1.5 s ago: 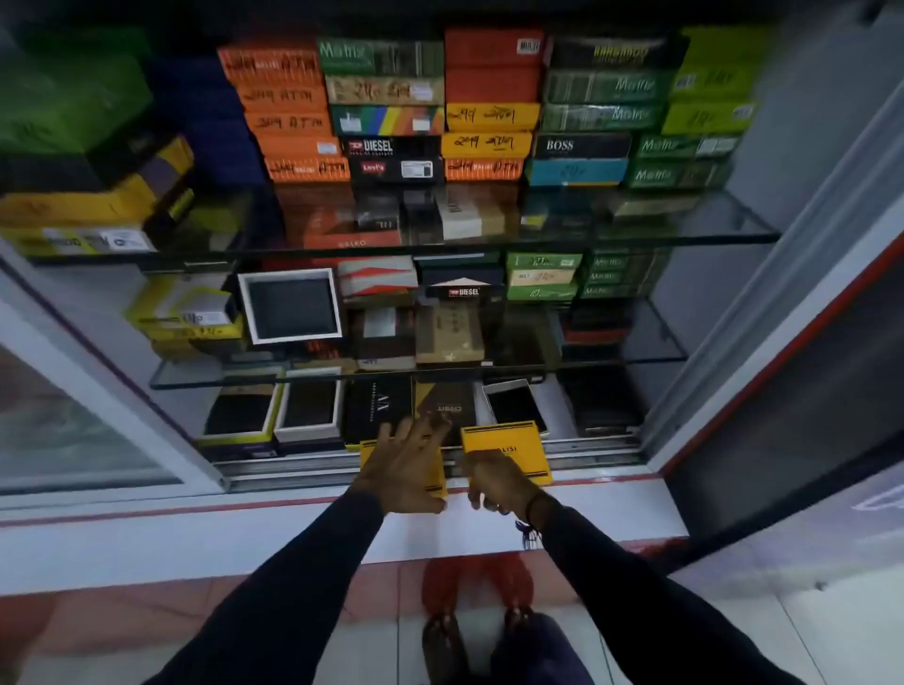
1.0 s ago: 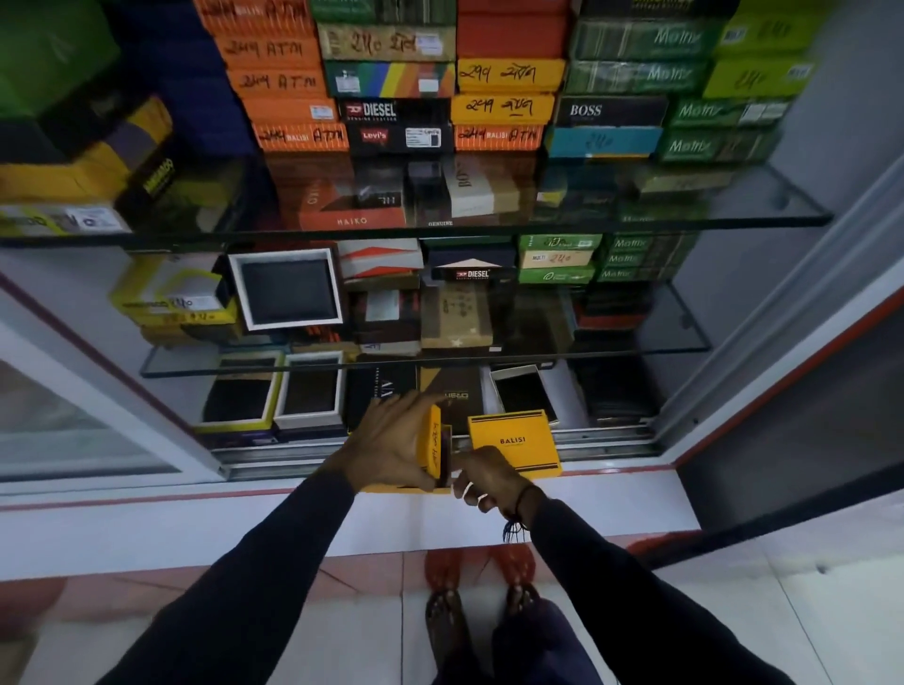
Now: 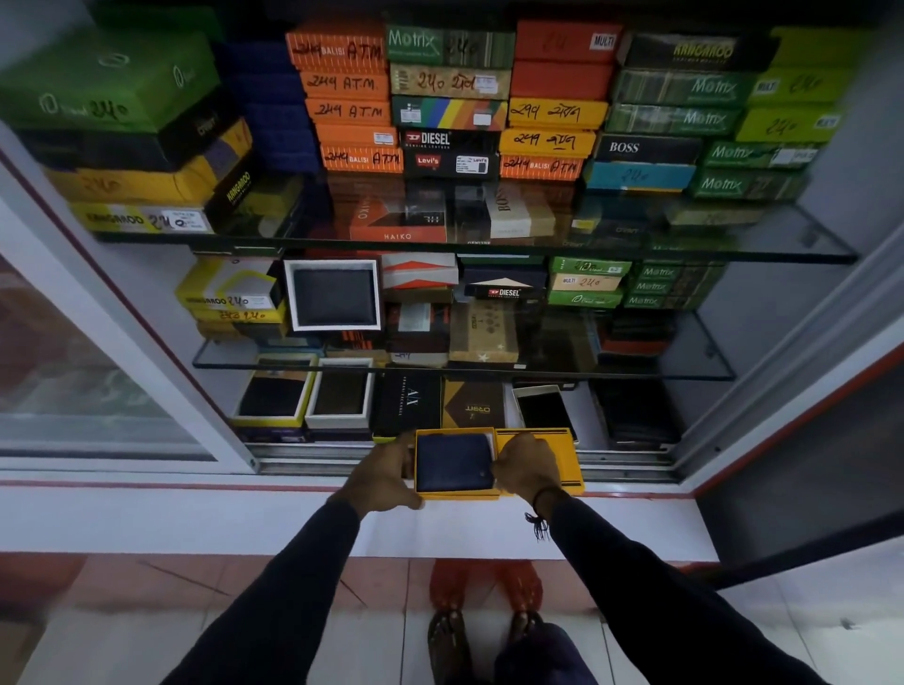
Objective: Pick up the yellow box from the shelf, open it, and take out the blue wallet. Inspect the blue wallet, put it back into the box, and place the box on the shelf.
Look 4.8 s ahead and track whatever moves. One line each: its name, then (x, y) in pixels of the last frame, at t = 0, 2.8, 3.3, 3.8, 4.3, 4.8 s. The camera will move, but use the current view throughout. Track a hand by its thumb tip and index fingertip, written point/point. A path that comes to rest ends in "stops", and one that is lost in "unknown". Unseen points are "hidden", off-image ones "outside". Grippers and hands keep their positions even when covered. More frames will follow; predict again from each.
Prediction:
yellow wallet box: (456, 465) (468, 480) stops
blue wallet: (455, 462) (497, 413) (477, 428) (471, 437) (478, 447) (470, 441)
right hand: (486, 466)/(504, 470) (457, 441)/(452, 446) (473, 460)/(481, 455) (531, 427)/(523, 425) (510, 419)/(487, 432) (510, 447)/(505, 430)

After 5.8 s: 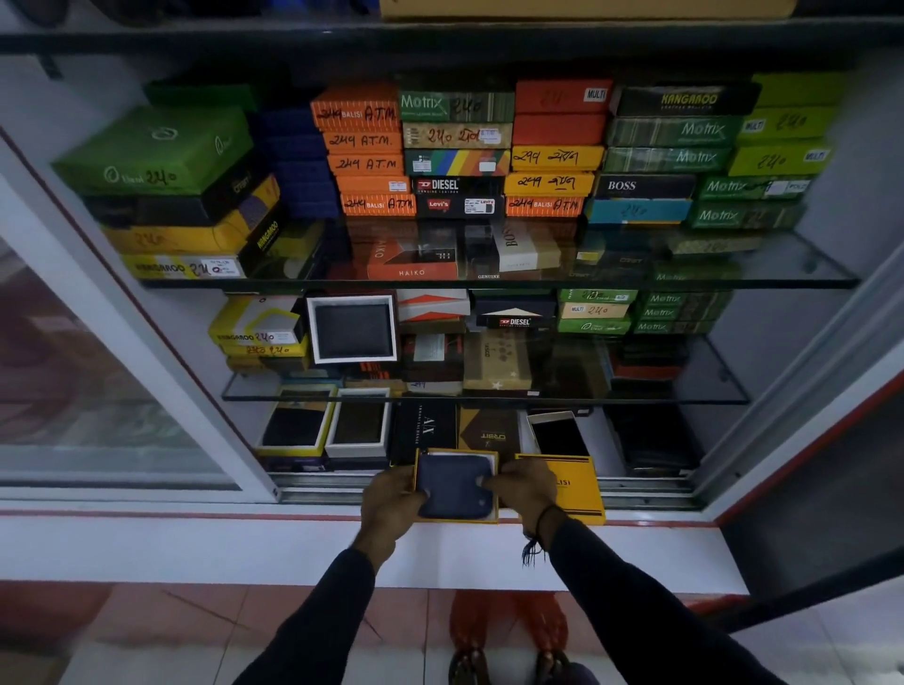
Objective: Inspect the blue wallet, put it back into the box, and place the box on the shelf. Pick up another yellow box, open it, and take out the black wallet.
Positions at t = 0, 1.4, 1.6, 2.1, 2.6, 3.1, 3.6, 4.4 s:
yellow wallet box: (456, 486) (477, 324) stops
blue wallet: (456, 486) (476, 325) stops
yellow wallet box: (561, 489) (574, 487) (577, 485) (551, 473) (549, 487) (502, 492) (510, 486) (491, 484)
black wallet: hidden hidden hidden hidden (549, 487) (499, 493) (509, 485) (488, 484)
left hand: (424, 500)/(429, 487) (573, 531)/(568, 458) (579, 530)/(579, 448) (552, 514)/(538, 422) (497, 508)/(501, 416) (465, 538)/(458, 477) (476, 522)/(458, 490) (480, 525)/(466, 470)
right hand: (476, 479)/(491, 482) (607, 480)/(598, 501) (613, 480)/(597, 497) (571, 446)/(565, 462) (579, 483)/(583, 497) (528, 484)/(531, 506) (541, 477)/(546, 490) (494, 489)/(516, 487)

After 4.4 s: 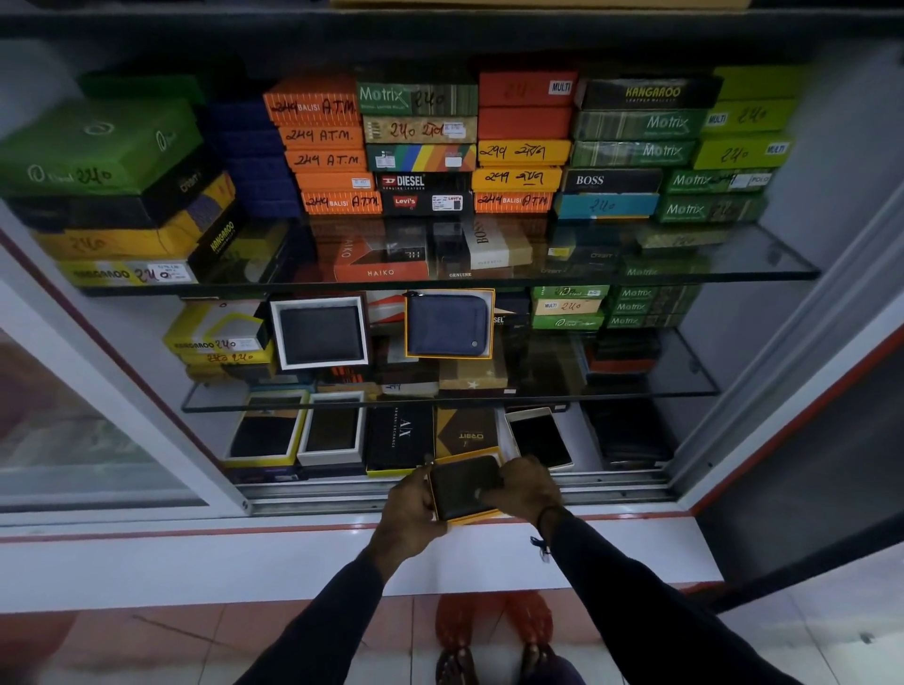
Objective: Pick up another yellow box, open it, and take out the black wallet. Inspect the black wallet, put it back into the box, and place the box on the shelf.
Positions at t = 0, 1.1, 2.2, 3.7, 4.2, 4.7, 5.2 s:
yellow wallet box: (468, 487) (477, 503) (477, 503) (477, 503) (477, 503) (477, 503) (469, 491)
black wallet: (466, 486) (487, 468) (416, 481) (489, 471) (469, 468) (476, 482) (465, 490)
left hand: (458, 528)/(443, 473) (454, 478)/(462, 475) (369, 481)/(395, 478) (459, 505)/(451, 448) (436, 493)/(446, 467) (457, 491)/(442, 462) (443, 488)/(438, 501)
right hand: (472, 490)/(494, 487) (500, 481)/(488, 478) (545, 443)/(558, 439) (531, 438)/(504, 456) (510, 479)/(511, 461) (505, 468)/(509, 457) (487, 486)/(500, 483)

